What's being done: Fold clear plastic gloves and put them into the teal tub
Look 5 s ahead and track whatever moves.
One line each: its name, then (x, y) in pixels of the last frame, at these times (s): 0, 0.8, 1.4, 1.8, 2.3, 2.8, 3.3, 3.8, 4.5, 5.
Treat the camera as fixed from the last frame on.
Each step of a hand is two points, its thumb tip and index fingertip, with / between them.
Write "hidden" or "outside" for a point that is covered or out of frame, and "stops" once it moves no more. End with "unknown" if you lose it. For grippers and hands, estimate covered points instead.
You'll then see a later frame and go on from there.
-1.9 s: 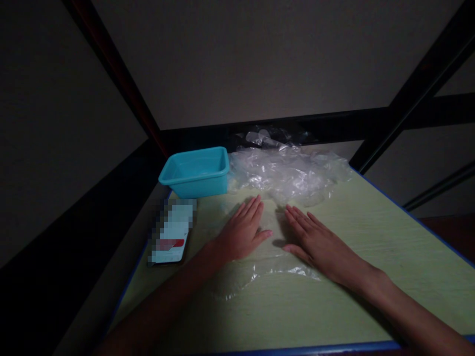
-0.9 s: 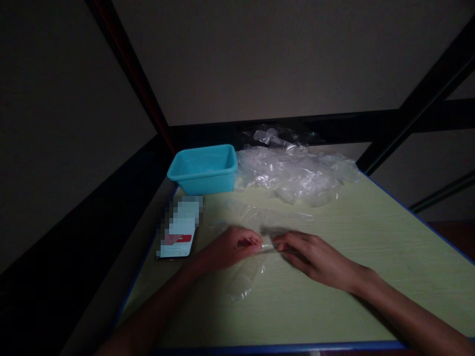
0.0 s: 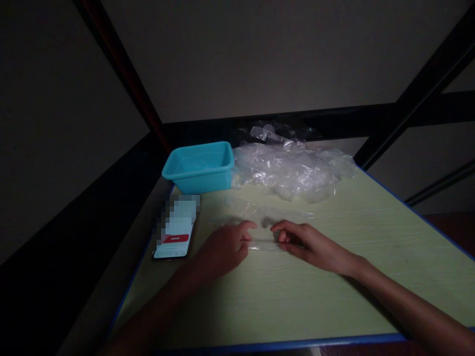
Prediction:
clear plastic glove: (265, 227) (267, 227) (267, 227) (269, 222) (267, 221) (272, 226) stops
left hand: (243, 245)/(257, 235) (245, 239)/(249, 232) (238, 236)/(244, 221) (279, 271)/(279, 236) (284, 288)/(277, 240) (264, 248)/(266, 224) (239, 224)/(245, 225) (241, 226)/(246, 231) (252, 236)/(258, 237) (280, 281)/(287, 246)
right hand: (281, 245)/(272, 238) (299, 237)/(290, 227) (300, 239)/(288, 225) (293, 226)/(278, 212) (278, 238)/(272, 213) (331, 200)/(313, 195) (317, 212)/(304, 214) (303, 229)/(307, 232) (309, 235)/(314, 240) (312, 240)/(317, 246)

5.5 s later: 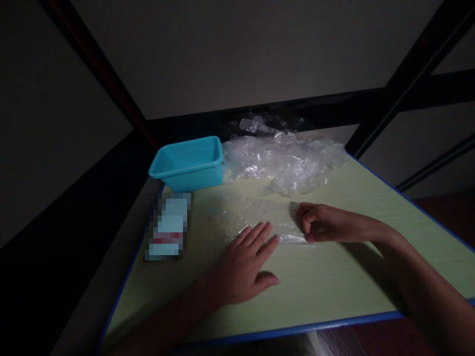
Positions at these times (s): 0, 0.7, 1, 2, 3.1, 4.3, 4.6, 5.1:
clear plastic glove: (266, 219) (265, 217) (268, 221) (265, 225) (255, 226) (258, 232) (260, 230) (262, 232)
left hand: (277, 283)/(280, 240) (278, 283)/(279, 239) (276, 282)/(278, 240) (229, 275)/(233, 237) (234, 262)/(241, 243) (231, 266)/(238, 265) (247, 282)/(255, 256) unknown
right hand: (305, 236)/(310, 239) (274, 290)/(276, 237) (294, 289)/(296, 239) (312, 283)/(308, 239) (272, 245)/(267, 238) (277, 272)/(268, 264) (274, 299)/(257, 258) (288, 315)/(268, 264)

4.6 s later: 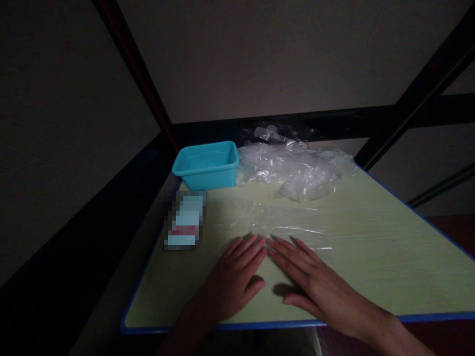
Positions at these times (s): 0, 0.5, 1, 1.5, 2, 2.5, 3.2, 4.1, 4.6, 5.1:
clear plastic glove: (273, 228) (275, 231) (277, 231) (278, 232) (281, 232) (281, 232) (281, 231) (283, 230) (285, 229) (295, 240)
right hand: (283, 293)/(269, 254) (297, 310)/(279, 261) (315, 300)/(296, 260) (324, 283)/(307, 251) (337, 261)/(308, 234) (334, 256)/(313, 239) (327, 257)/(313, 253) (331, 253)/(321, 251) (335, 255)/(323, 254) (346, 257)/(335, 263)

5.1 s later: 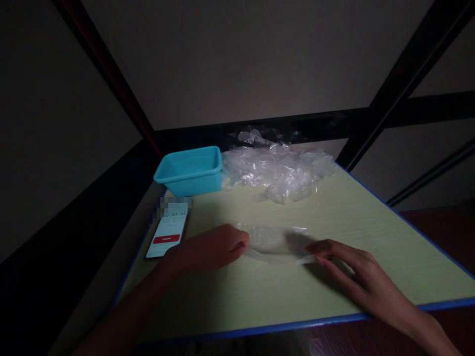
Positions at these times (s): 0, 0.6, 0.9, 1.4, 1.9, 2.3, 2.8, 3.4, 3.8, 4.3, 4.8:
clear plastic glove: (271, 243) (271, 236) (269, 236) (269, 235) (269, 237) (265, 236) (263, 235) (251, 235) stops
right hand: (319, 258)/(310, 264) (304, 228)/(308, 236) (304, 228)/(302, 229) (302, 228)/(296, 223) (316, 228)/(307, 225) (281, 244)/(272, 224) (265, 266)/(262, 229) stops

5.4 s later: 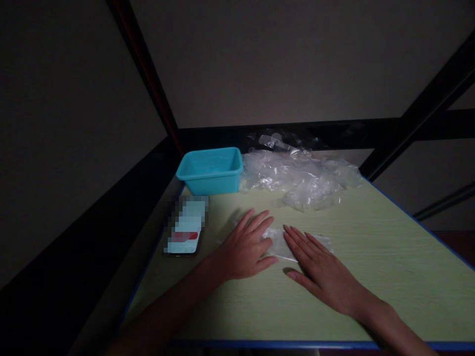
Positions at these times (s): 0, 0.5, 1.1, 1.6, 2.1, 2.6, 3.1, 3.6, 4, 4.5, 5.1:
left hand: (276, 259)/(267, 248) (234, 210)/(234, 216) (303, 263)/(290, 230) (298, 267)/(285, 231) (280, 259)/(271, 227) (264, 249)/(258, 223) (256, 245)/(249, 220) (256, 246)/(249, 221) (251, 244)/(244, 220) (252, 244)/(245, 220) (247, 243)/(245, 220)
right hand: (286, 272)/(284, 235) (286, 272)/(285, 234) (288, 270)/(292, 231) (286, 272)/(290, 232) (287, 273)/(290, 233) (287, 273)/(288, 233) (287, 271)/(289, 232) (287, 272)/(287, 232) (295, 273)/(295, 234) (314, 269)/(326, 234) (232, 260)/(252, 228)

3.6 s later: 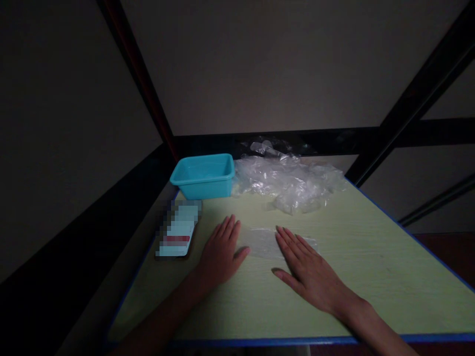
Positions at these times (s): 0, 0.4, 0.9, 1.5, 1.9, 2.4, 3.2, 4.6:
clear plastic glove: (263, 242) (263, 243) (268, 243) (272, 243) (268, 245) (272, 244) (265, 243) (276, 233)
left hand: (246, 248)/(240, 223) (241, 246)/(235, 223) (242, 246)/(236, 222) (238, 245)/(237, 223) (242, 246)/(235, 223) (242, 246)/(235, 222) (246, 251)/(248, 219) (230, 286)/(258, 260)
right hand: (274, 272)/(274, 233) (282, 273)/(282, 235) (300, 269)/(310, 235) (221, 261)/(242, 230) (240, 261)/(263, 232) (294, 267)/(311, 237) (305, 261)/(277, 249) (293, 203)/(299, 208)

